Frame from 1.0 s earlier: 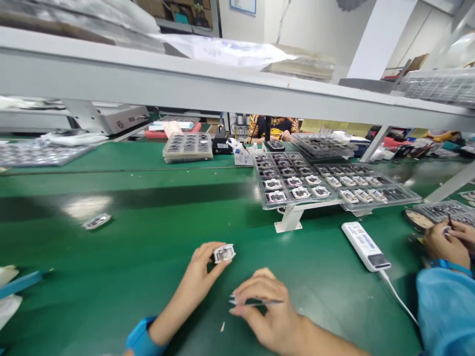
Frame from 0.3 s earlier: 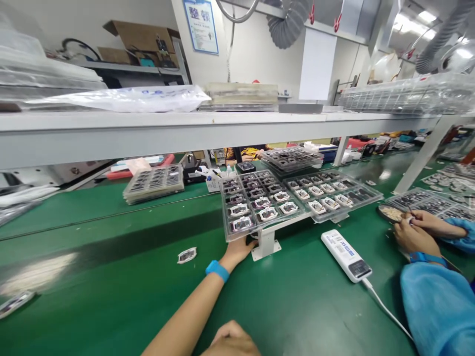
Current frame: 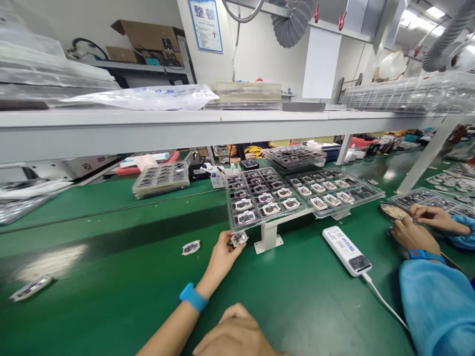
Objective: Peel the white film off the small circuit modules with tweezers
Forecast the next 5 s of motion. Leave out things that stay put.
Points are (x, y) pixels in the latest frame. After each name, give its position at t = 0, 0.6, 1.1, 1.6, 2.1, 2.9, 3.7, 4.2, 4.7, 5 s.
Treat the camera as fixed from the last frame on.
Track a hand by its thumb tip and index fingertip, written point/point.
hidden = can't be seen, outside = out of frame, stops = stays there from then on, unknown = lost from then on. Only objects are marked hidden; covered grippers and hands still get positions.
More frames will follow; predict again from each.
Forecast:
small white circuit module: (238, 238) (199, 333) (203, 336) (202, 339) (202, 338) (201, 341) (202, 341) stops
metal tweezers: hidden (229, 333) (244, 308) (243, 308) (242, 314) (234, 322) (242, 300) (239, 303) (239, 305) (236, 309)
left hand: (245, 239)/(241, 232) (209, 351)/(216, 307) (205, 338)/(215, 318) (208, 341)/(215, 320) (207, 342)/(215, 319) (202, 336)/(214, 318) (205, 334)/(215, 323) (208, 348)/(216, 326) stops
right hand: outside/(186, 355) (200, 344)/(202, 346) (218, 321)/(219, 317) (217, 321)/(220, 318) (215, 326)/(216, 324) (206, 338)/(207, 342) (217, 317)/(221, 315) (213, 322)/(221, 318) (213, 325)/(217, 322) (210, 328)/(213, 328)

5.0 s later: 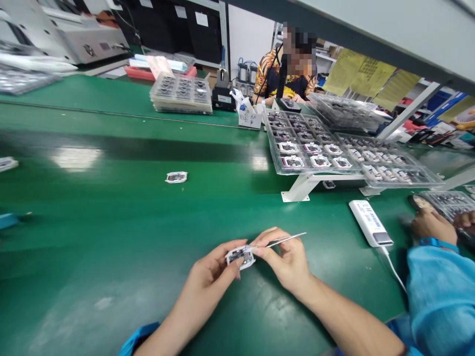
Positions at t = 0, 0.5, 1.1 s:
left hand: (246, 259)/(247, 246) (246, 257)/(247, 245) (244, 250)/(244, 247)

